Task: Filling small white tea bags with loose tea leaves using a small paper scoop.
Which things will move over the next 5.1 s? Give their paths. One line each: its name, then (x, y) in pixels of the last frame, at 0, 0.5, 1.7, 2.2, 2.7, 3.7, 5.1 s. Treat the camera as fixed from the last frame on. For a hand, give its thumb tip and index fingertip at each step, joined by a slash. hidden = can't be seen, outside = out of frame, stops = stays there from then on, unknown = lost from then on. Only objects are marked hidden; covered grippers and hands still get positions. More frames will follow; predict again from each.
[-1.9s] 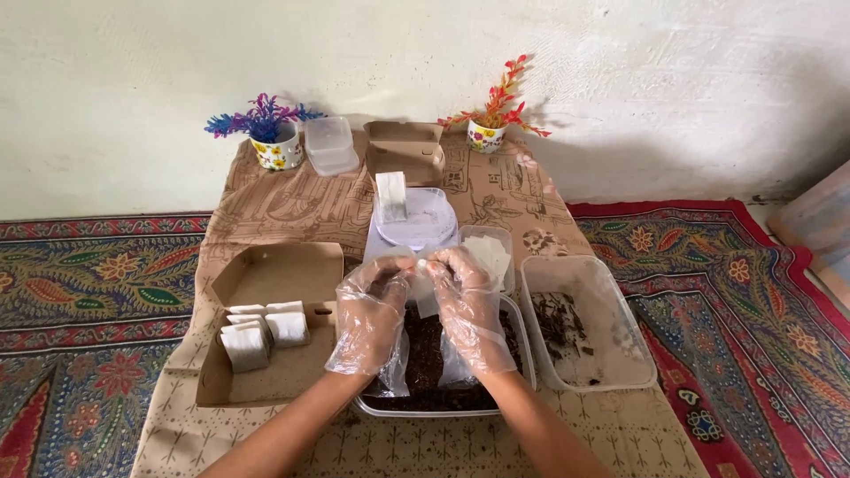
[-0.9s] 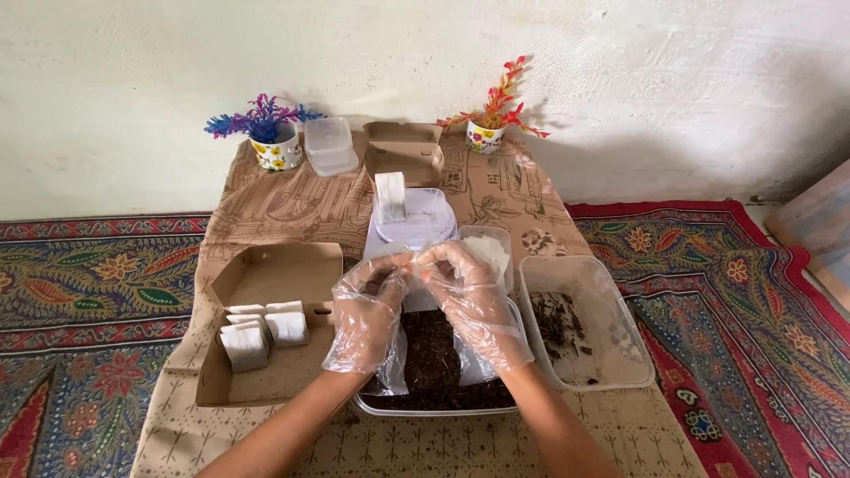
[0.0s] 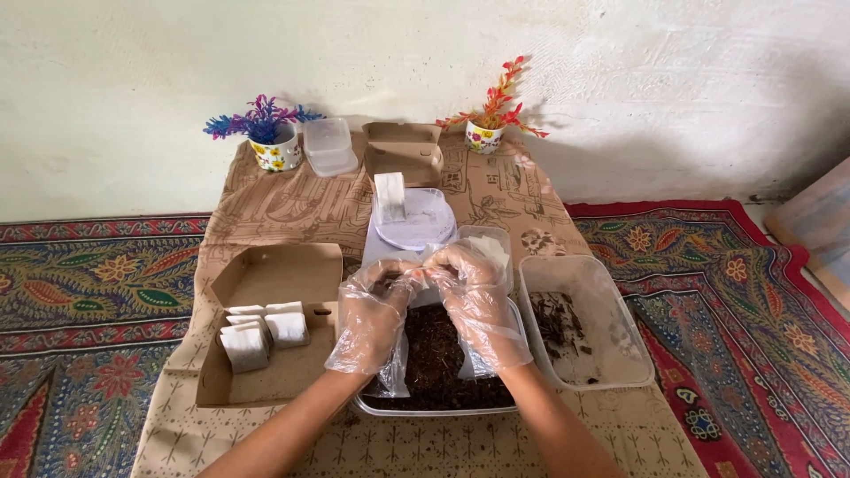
filled white tea bag: (424, 287) (421, 288) (314, 290) hidden hidden (224, 310) (224, 310)
left hand: (425, 270)/(416, 264) (417, 271)/(415, 272) (377, 280)/(378, 274) (442, 300)/(445, 290) (435, 303)/(440, 291) (436, 312)/(441, 303) (441, 310)/(437, 298)
right hand: (423, 269)/(421, 269) (440, 285)/(427, 283) (346, 274)/(341, 284) (307, 317)/(297, 304) (266, 335)/(267, 335) (283, 291)/(274, 296) (257, 300)/(287, 297)

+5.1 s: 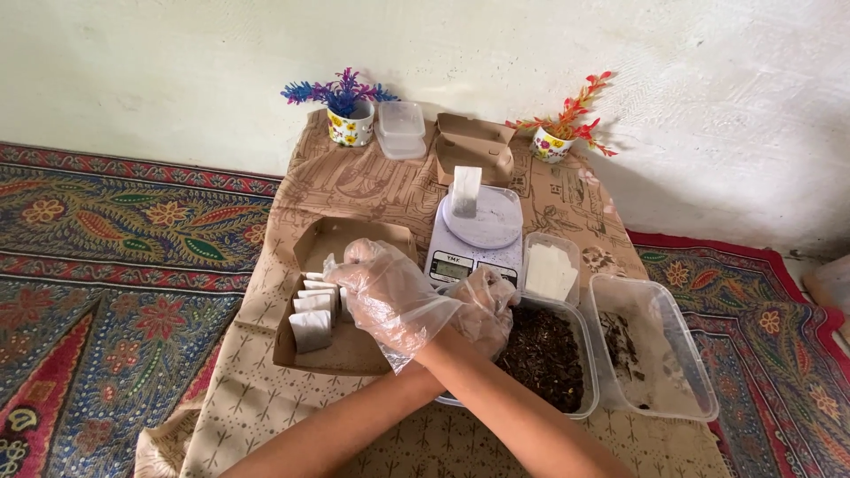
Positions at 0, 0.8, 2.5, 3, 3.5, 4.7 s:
open brown cardboard box: (344, 295) (344, 295) (344, 295) (344, 295) (344, 295) (361, 298)
left hand: (492, 313)/(488, 300) (526, 290)/(519, 289) (509, 308)/(510, 295) (503, 299)/(505, 286) (510, 297)/(510, 292) (516, 302)/(516, 290)
right hand: (346, 275)/(374, 276) (346, 297)/(342, 301) (315, 341)/(318, 341) (335, 321)/(320, 313) (333, 365)/(331, 374) (322, 353)/(344, 361)

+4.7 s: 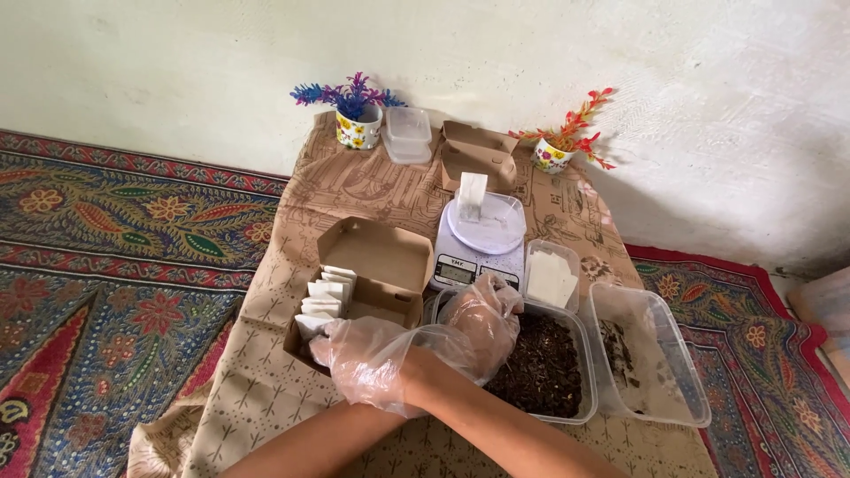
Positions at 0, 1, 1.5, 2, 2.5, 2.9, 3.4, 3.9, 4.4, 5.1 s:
empty white tea bag: hidden hidden hidden hidden hidden hidden (563, 264) (562, 265) (520, 261) (505, 225)
left hand: (514, 303)/(514, 291) (507, 305)/(510, 300) (522, 298)/(533, 299) (490, 286)/(505, 287) (530, 296)/(533, 292) (530, 307)/(533, 298) (511, 305)/(517, 294) (523, 289)/(512, 253) (512, 267)/(515, 264) (515, 248)/(505, 240)
right hand: (324, 346)/(346, 354) (339, 339)/(344, 360) (381, 305)/(360, 318) (544, 249)/(560, 260) (547, 260)/(546, 258) (547, 264)/(546, 261) (572, 248)/(570, 242) (568, 241)/(570, 242) (541, 244)/(544, 243) (507, 252)/(514, 245)

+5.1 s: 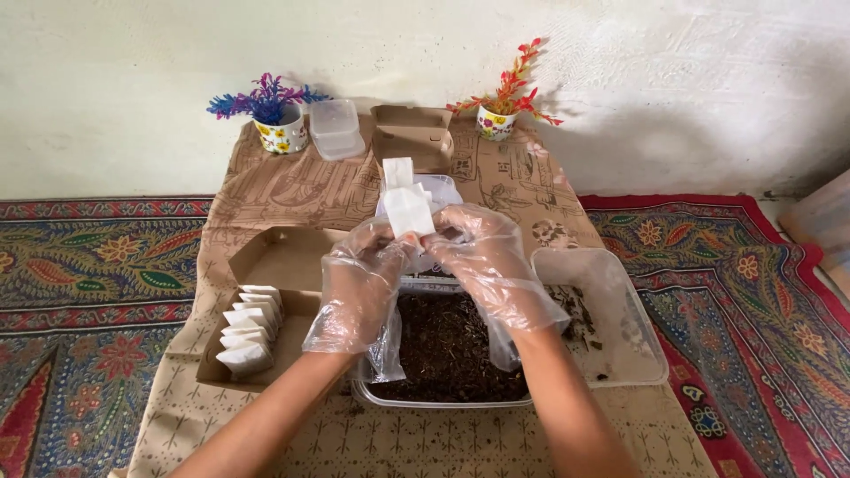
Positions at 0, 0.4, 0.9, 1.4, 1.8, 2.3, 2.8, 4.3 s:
empty white tea bag: (409, 214) (417, 212) (424, 213) (415, 229) (420, 245) (418, 256) (419, 262) (429, 253)
left hand: (419, 237)/(411, 230) (420, 233)/(409, 233) (423, 229)/(418, 227) (416, 229)/(403, 224) (426, 223)/(409, 221) (433, 234)/(413, 220) (435, 238)/(408, 206) (429, 251)/(422, 237)
right hand: (419, 241)/(428, 232) (419, 233)/(436, 238) (407, 232)/(413, 225) (409, 239)/(432, 234) (413, 232)/(426, 214) (415, 225)/(420, 205) (410, 242)/(410, 211) (425, 245)/(427, 253)

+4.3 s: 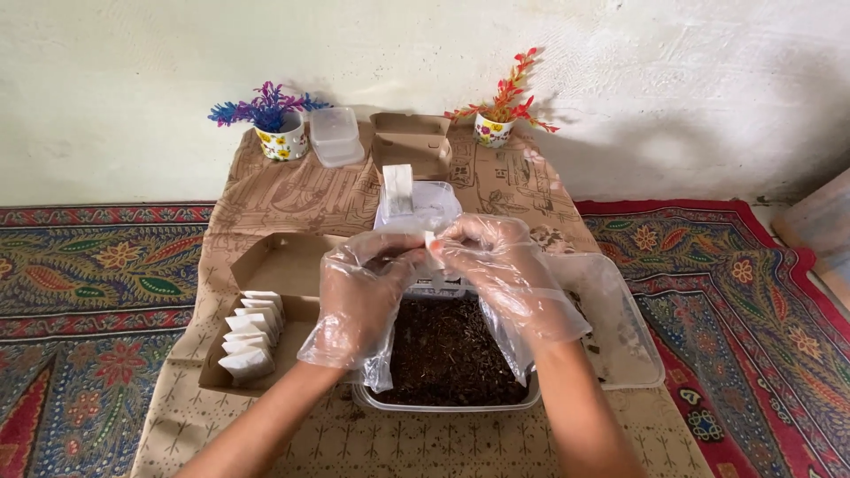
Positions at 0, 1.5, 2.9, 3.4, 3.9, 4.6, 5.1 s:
left hand: (430, 256)/(424, 243) (416, 246)/(428, 254) (432, 241)/(431, 228) (435, 245)/(431, 230) (440, 247)/(432, 232) (442, 253)/(435, 235) (417, 259)/(430, 235)
right hand: (427, 250)/(429, 258) (444, 246)/(439, 237) (433, 252)/(429, 245) (441, 247)/(429, 241) (428, 250)/(428, 248) (433, 257)/(435, 256) (430, 249)/(435, 255)

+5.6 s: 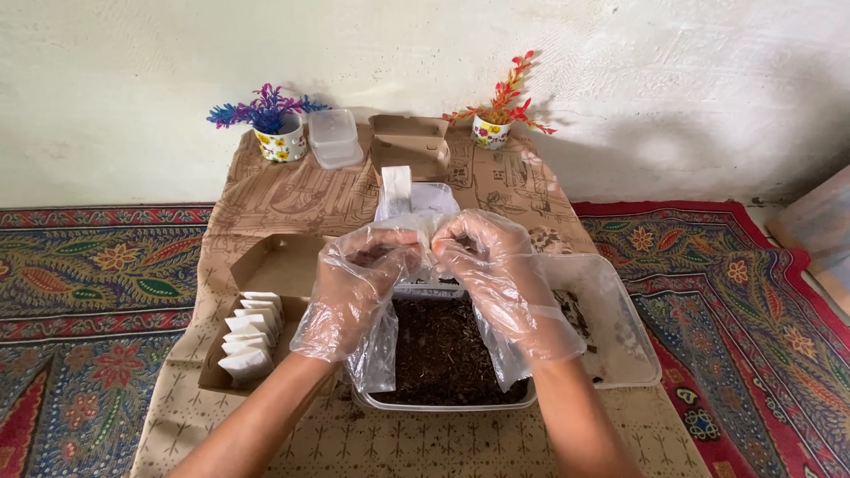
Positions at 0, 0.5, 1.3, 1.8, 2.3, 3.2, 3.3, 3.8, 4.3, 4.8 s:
empty white tea bag: (428, 255) (424, 255) (433, 252) (437, 247) (439, 250) (449, 241) (446, 241) (435, 239) (416, 240) (413, 240)
left hand: (425, 254)/(425, 231) (421, 252)/(418, 232) (419, 258)/(426, 236) (434, 267)/(429, 255) (439, 271)/(435, 254) (431, 268)/(442, 250) (425, 260)/(434, 245) (416, 250)/(421, 248) (401, 249)/(404, 248) (400, 250)/(402, 248)
right hand: (424, 249)/(430, 258) (428, 246)/(431, 257) (457, 246)/(450, 244) (447, 244)/(451, 237) (443, 259)/(452, 255) (443, 265)/(449, 233) (441, 270)/(447, 233) (473, 246)/(473, 243) (443, 310)/(436, 306) (401, 329)/(394, 333)

